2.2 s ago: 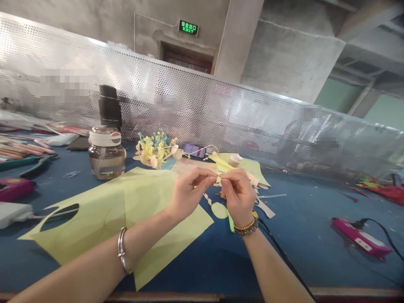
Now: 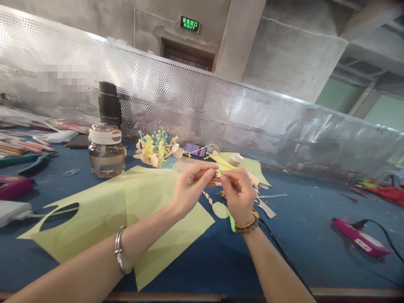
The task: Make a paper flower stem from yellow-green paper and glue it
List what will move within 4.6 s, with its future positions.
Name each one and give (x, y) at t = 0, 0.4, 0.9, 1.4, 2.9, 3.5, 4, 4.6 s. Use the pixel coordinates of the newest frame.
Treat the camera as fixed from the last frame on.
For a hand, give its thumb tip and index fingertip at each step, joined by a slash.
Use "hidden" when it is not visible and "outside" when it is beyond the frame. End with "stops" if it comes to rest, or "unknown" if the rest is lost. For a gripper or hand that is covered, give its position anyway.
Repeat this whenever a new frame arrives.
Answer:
left hand: (216, 171)/(217, 168) (217, 175)/(217, 175) (214, 178)/(217, 177) (215, 179)/(219, 176) (214, 179)/(218, 179) (214, 180)/(217, 178) (214, 178)/(217, 177) (213, 180)/(215, 182)

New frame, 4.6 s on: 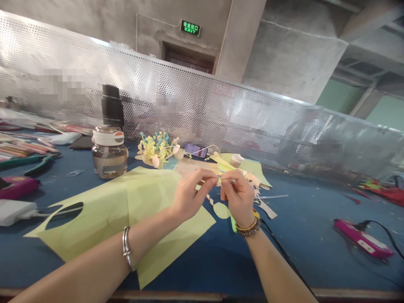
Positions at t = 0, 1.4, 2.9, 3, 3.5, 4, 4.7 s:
small yellow-green paper piece: (219, 180) (211, 181) stops
left hand: (214, 180)/(216, 181) (210, 181)/(207, 179) stops
right hand: (223, 179)/(221, 182) (215, 181)/(213, 181) (212, 183)/(212, 183) stops

